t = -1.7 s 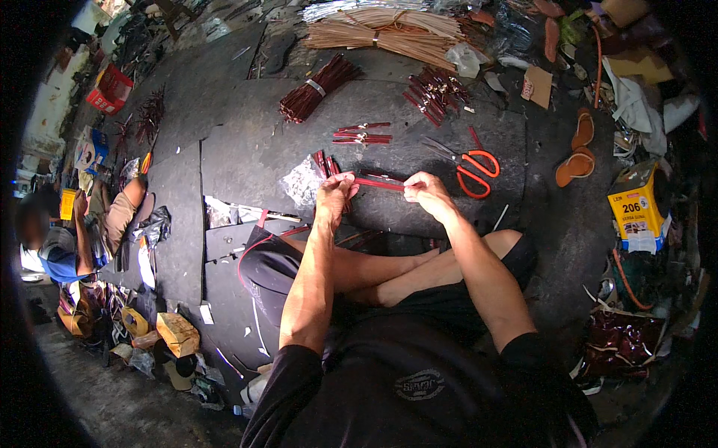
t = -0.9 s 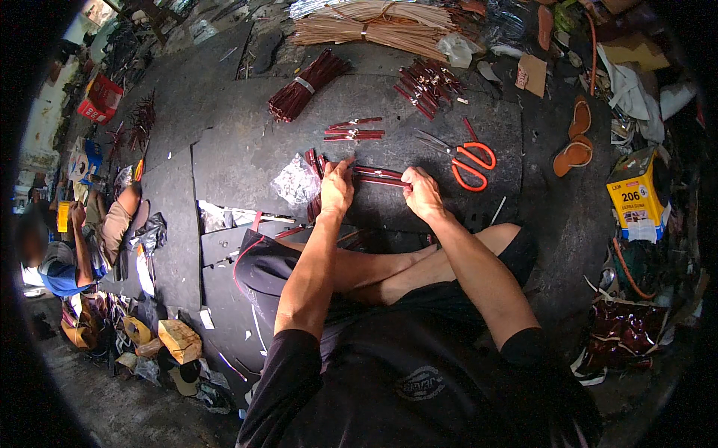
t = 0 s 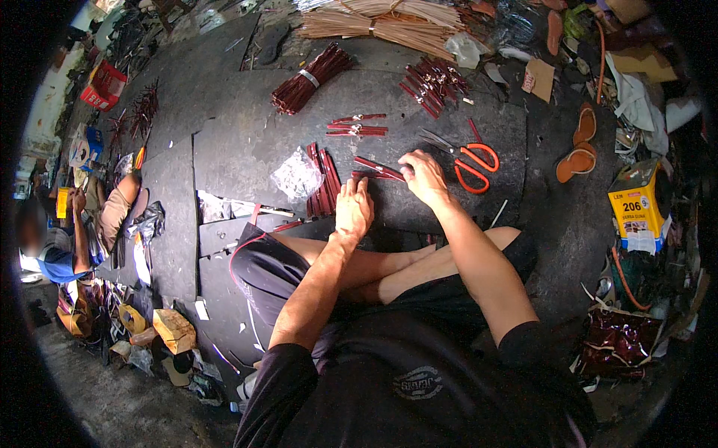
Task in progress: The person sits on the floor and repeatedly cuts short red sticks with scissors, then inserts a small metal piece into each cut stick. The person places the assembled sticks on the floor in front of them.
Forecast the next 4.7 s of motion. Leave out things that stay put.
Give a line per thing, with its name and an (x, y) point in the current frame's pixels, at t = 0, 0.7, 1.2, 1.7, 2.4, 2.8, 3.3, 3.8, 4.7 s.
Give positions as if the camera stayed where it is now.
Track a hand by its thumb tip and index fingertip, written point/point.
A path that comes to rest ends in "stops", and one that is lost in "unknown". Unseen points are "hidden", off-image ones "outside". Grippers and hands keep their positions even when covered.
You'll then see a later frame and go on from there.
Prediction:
orange-handled scissors: (464, 158) (464, 158) (464, 158) (464, 158) (460, 159) (415, 169) (397, 202) (399, 201) (450, 170)
left hand: (367, 197)/(363, 178) (379, 204)/(368, 175) stops
right hand: (405, 167)/(404, 160) (396, 174)/(392, 163) (397, 172)/(392, 164) (423, 146)/(421, 141) (468, 170)/(472, 150) (437, 159)/(427, 187) (420, 178)/(403, 225) (416, 177)/(402, 224) (451, 175)/(468, 174)

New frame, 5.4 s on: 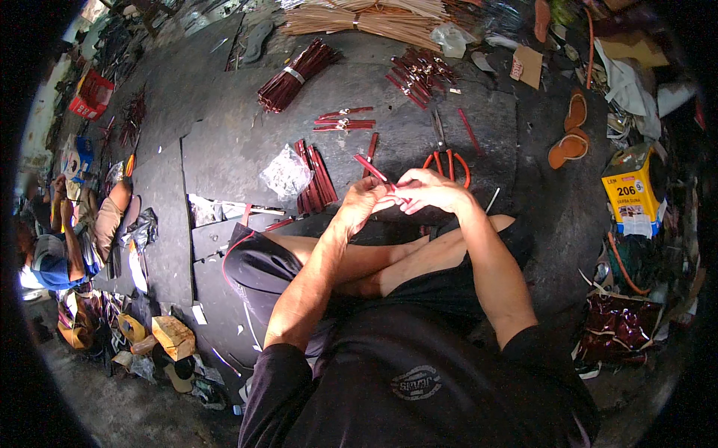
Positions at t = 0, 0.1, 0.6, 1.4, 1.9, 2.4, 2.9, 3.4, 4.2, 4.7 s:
orange-handled scissors: (444, 155) (444, 155) (444, 155) (444, 155) (444, 155) (444, 155) (444, 155) (444, 155) (438, 138) (413, 190)
plain dark red strip: (380, 177) (383, 172) (407, 161) (377, 168) (378, 168) (384, 166) (382, 166) (386, 166) (377, 168) (378, 169)
left hand: (385, 183)/(388, 183) (387, 182)/(387, 180) (360, 175)/(358, 166) (344, 164)/(348, 158) (381, 200)/(364, 172) (359, 174)/(355, 161) (359, 166)/(360, 158) (357, 167)/(360, 159) (375, 198)/(362, 172) (380, 201)/(366, 172)
right hand: (399, 190)/(398, 190) (401, 187)/(399, 186) (426, 147)/(421, 146) (399, 164)/(405, 164) (401, 165)/(409, 158) (408, 162)/(409, 157) (408, 163)/(409, 159) (408, 159)/(413, 155) (440, 152)/(447, 154) (426, 170)/(423, 216)

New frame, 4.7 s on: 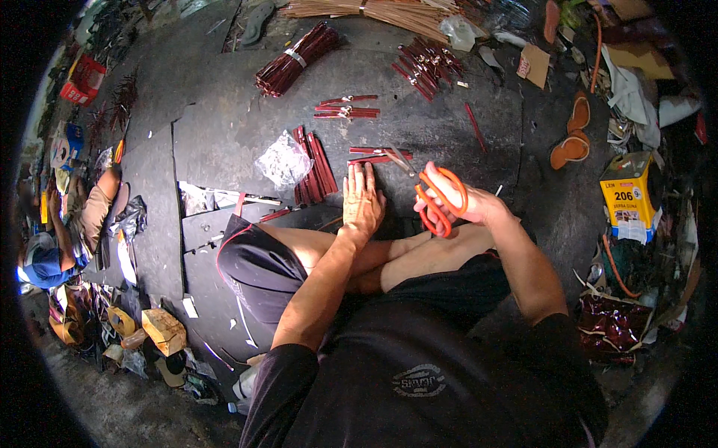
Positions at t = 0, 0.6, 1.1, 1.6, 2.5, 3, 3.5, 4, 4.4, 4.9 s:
orange-handled scissors: (427, 188) (414, 189) (413, 188) (415, 186) (416, 187) (413, 186) (412, 186) (412, 180) (412, 169) (405, 158)
right hand: (434, 164)/(426, 211) (416, 164)/(412, 214) (414, 165)/(413, 214) (417, 164)/(415, 212) (416, 165)/(415, 214) (416, 164)/(411, 214) (415, 163)/(411, 213) (414, 151)/(409, 208) (410, 131)/(412, 199) (397, 114)/(414, 188)

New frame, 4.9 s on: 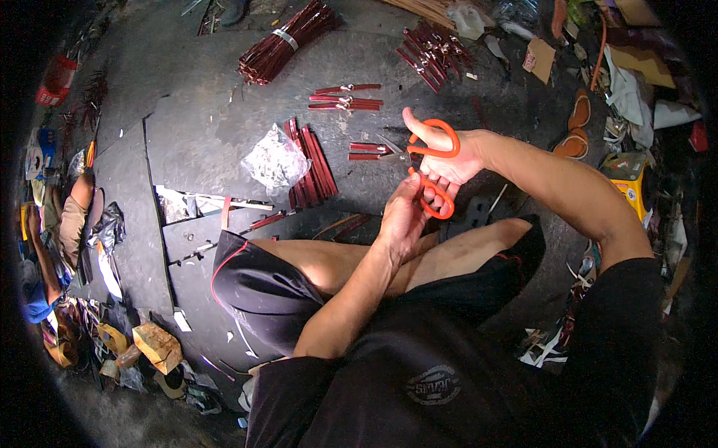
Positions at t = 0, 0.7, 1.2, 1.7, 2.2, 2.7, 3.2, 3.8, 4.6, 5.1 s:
orange-handled scissors: (417, 160) (416, 177) (445, 186) (432, 185) (433, 185) (429, 173) (422, 165) (438, 204) (457, 146) (457, 146)
plain dark red strip: (377, 157) (378, 156) (377, 159) (379, 158) (381, 159) (382, 158) (378, 159) (385, 176) (219, 151) (254, 144)
left hand: (415, 172)/(429, 177) (366, 156)/(351, 167) (369, 157)/(348, 167) (370, 157)/(348, 167) (370, 157)/(348, 167) (360, 160)/(351, 168) (421, 179)/(430, 189) (376, 165)/(369, 170) (212, 147)/(221, 153) (244, 137)/(249, 134)
right hand: (411, 112)/(425, 193) (416, 143)/(416, 206) (461, 148)/(439, 217) (448, 147)/(427, 215) (447, 146)/(427, 215) (430, 127)/(427, 203) (419, 115)/(430, 193) (448, 163)/(430, 233) (326, 163)/(324, 157) (284, 179)/(278, 166)

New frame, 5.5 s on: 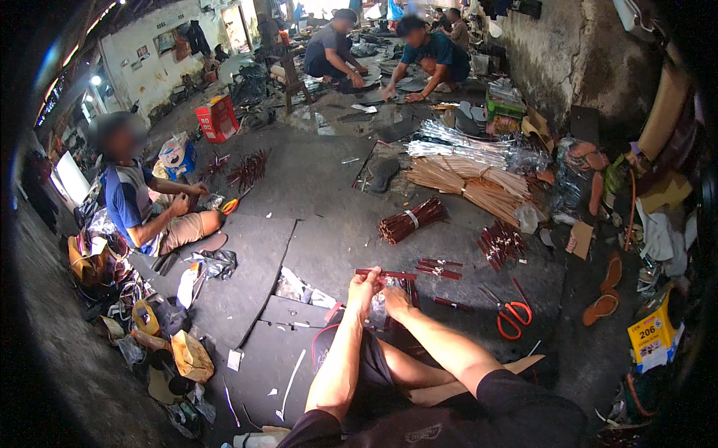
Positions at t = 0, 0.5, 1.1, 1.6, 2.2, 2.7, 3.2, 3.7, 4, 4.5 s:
plain dark red strip: (385, 273) (377, 271) (364, 279) (362, 282) (371, 270) (388, 280) (436, 301) (461, 307) stops
small metal buckle: hidden hidden hidden hidden hidden (405, 282) (451, 291) (470, 301) stops
left hand: (376, 268)/(378, 270) (366, 266)/(369, 268) (353, 267)/(360, 268) (353, 268)/(359, 267) (378, 271)/(380, 270) (400, 278)/(396, 284) (443, 291)/(445, 288) (459, 293)/(467, 301) (458, 297)/(468, 304) (456, 299)/(465, 307)
right hand: (383, 296)/(384, 291) (386, 299)/(381, 291) (383, 292)/(384, 289) (381, 297)/(383, 294) (383, 287)/(385, 284) (407, 286)/(409, 284) (457, 297)/(456, 293) (472, 313)/(479, 285) (474, 316)/(481, 294) (479, 311)/(480, 298)

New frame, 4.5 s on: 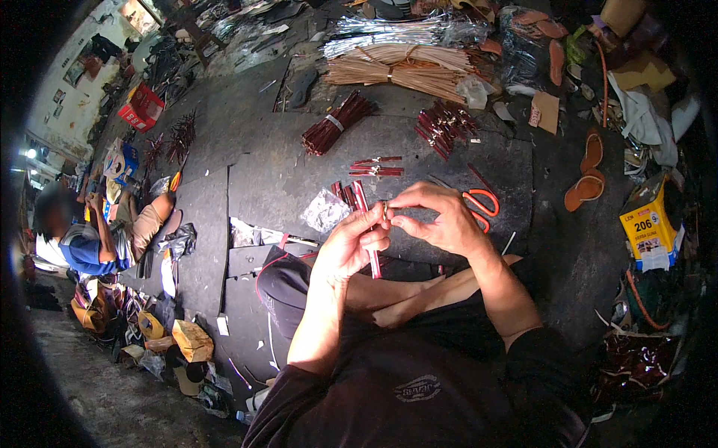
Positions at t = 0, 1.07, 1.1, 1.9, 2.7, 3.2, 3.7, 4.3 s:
plain dark red strip: (367, 228) (363, 207) (360, 205) (374, 201) (382, 202) (388, 195) (387, 192) (385, 190)
small metal buckle: (386, 209) (398, 211) (397, 209) (385, 209) (390, 210) (386, 199) (381, 198) (378, 194)
left hand: (372, 207)/(386, 215) (356, 197)/(365, 189) (356, 196)/(363, 187) (359, 206)/(367, 193) (385, 218)/(382, 203) (383, 213)/(375, 197) (380, 210)/(372, 196) (377, 206)/(370, 191)
right hand: (400, 220)/(397, 203) (407, 204)/(403, 199) (404, 207)/(401, 202) (398, 211)/(396, 205) (395, 210)/(397, 205) stops

